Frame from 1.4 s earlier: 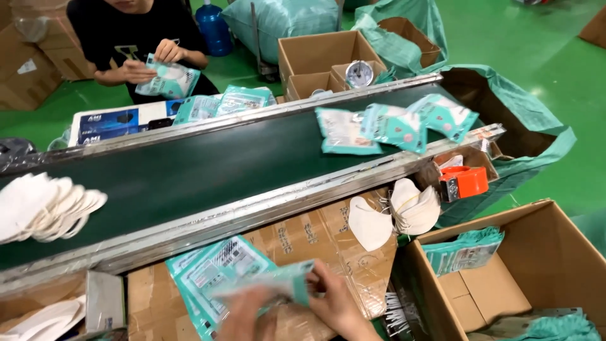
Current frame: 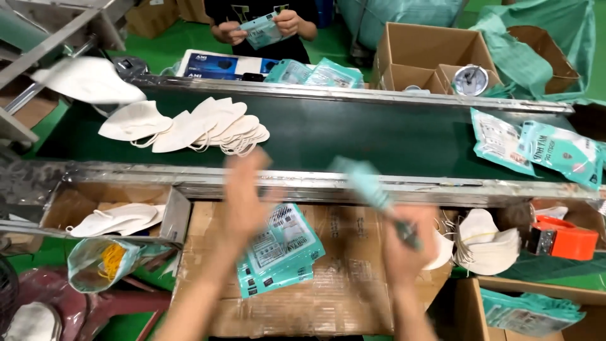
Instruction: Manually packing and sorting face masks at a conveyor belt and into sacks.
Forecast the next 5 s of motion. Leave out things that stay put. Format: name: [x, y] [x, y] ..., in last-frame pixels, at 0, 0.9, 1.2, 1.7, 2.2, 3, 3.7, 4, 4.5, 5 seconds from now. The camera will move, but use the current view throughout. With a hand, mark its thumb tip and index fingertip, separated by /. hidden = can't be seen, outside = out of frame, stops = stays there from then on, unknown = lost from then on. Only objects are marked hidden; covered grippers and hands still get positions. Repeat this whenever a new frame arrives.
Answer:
teal mask pouch: [374, 197] [416, 156] stops
stack of white face masks: [213, 127] [396, 279] [402, 280] [377, 276] [323, 272] [313, 281] [327, 234] hidden hidden hidden
teal mask pouch: [278, 240] [278, 240] [278, 240] [278, 240] [272, 232] [303, 230] [319, 229] [296, 280] [311, 289] [297, 298]
left hand: [282, 188]/[262, 158] [371, 306]/[358, 233] [374, 302]/[368, 253] [363, 295]/[346, 248] [288, 265]/[293, 257] [288, 262]/[271, 242] [346, 340]/[345, 331] [318, 294]/[318, 268] unknown
right hand: [381, 210]/[386, 208] [382, 295]/[396, 260] [366, 298]/[401, 258] [383, 291]/[386, 271] [344, 265]/[346, 254] [333, 263]/[339, 248] [347, 271]/[345, 259] [338, 291]/[344, 276] [351, 284]/[357, 268] [352, 282]/[357, 283]

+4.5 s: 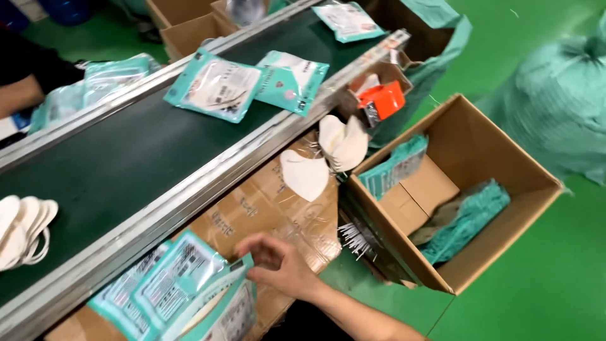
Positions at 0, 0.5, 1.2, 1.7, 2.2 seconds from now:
teal mask pouch: [220, 308] [232, 311] [169, 235] [137, 195] [137, 195]
right hand: [249, 273]/[246, 255] [249, 270]/[255, 267] [299, 158]/[302, 127] [398, 109]/[380, 81] [398, 107]/[380, 83]

